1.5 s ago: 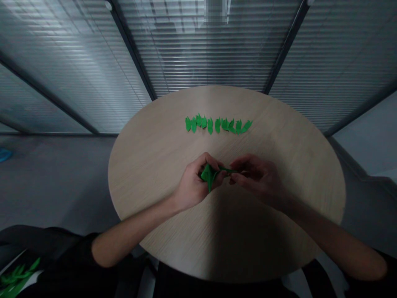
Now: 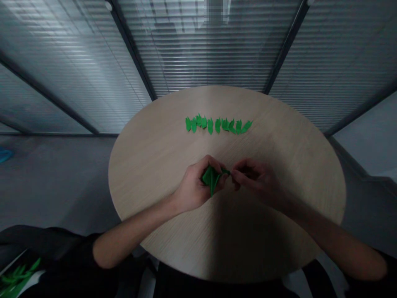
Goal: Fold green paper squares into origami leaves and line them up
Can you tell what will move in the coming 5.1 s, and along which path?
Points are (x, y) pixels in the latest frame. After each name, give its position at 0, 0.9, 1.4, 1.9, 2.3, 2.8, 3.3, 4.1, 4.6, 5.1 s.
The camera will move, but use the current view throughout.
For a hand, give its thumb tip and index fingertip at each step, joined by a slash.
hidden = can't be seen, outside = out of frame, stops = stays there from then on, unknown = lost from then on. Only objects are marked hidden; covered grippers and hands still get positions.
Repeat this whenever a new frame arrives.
green folded origami leaf: (212, 177) (210, 176) (210, 176) (209, 176) (210, 177) (215, 172) (214, 173) (216, 175) (220, 175) (220, 175)
left hand: (227, 179)/(219, 175) (225, 175)/(217, 173) (224, 175)/(217, 173) (224, 176)/(216, 172) (225, 177)/(218, 174) (224, 180)/(224, 164) (222, 178)/(226, 163) (218, 180)/(227, 165) (219, 184)/(229, 164) (218, 184)/(230, 165)
right hand: (229, 173)/(231, 176) (237, 169)/(232, 175) (231, 173)/(232, 176) (232, 172)/(235, 176) (229, 176)/(230, 176) (232, 170)/(235, 173) (228, 173)/(225, 170) (228, 174)/(227, 175) (230, 173)/(230, 173) (228, 174)/(231, 176)

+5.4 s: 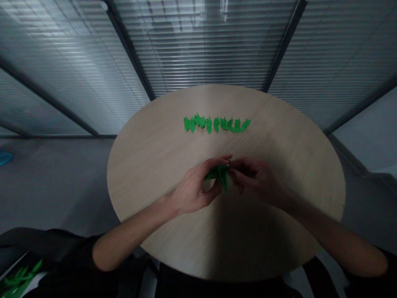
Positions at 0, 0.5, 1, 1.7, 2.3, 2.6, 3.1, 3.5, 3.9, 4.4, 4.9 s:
green folded origami leaf: (220, 174) (223, 175) (222, 175) (222, 176) (223, 168) (221, 165) (227, 169) (229, 172) (228, 170) (231, 167) (231, 167)
left hand: (218, 184)/(230, 164) (218, 186)/(231, 165) (217, 187)/(232, 165) (218, 187)/(233, 165) (221, 180)/(220, 164) (221, 175)/(218, 169) (216, 168)/(218, 168) (220, 178)/(223, 176) (227, 180)/(225, 175) (221, 173)/(222, 172) (219, 172)/(217, 168)
right hand: (227, 172)/(226, 173) (229, 172)/(229, 175) (226, 172)/(222, 174) (226, 172)/(222, 173) (229, 167)/(227, 168) (227, 170)/(223, 168) (235, 170)/(230, 153) (229, 176)/(226, 169) (229, 177)/(225, 167) (233, 175)/(232, 159) (232, 178)/(232, 160)

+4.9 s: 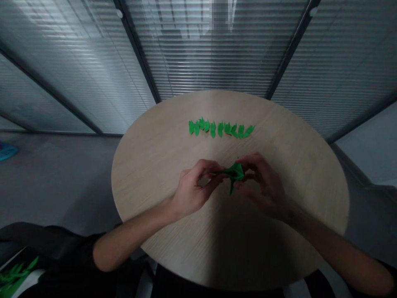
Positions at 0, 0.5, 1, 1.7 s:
green folded origami leaf: (234, 173) (234, 177) (232, 179) (229, 180)
right hand: (236, 184)/(237, 166) (237, 185)/(235, 176) (237, 185)/(237, 178) (234, 184)/(234, 181)

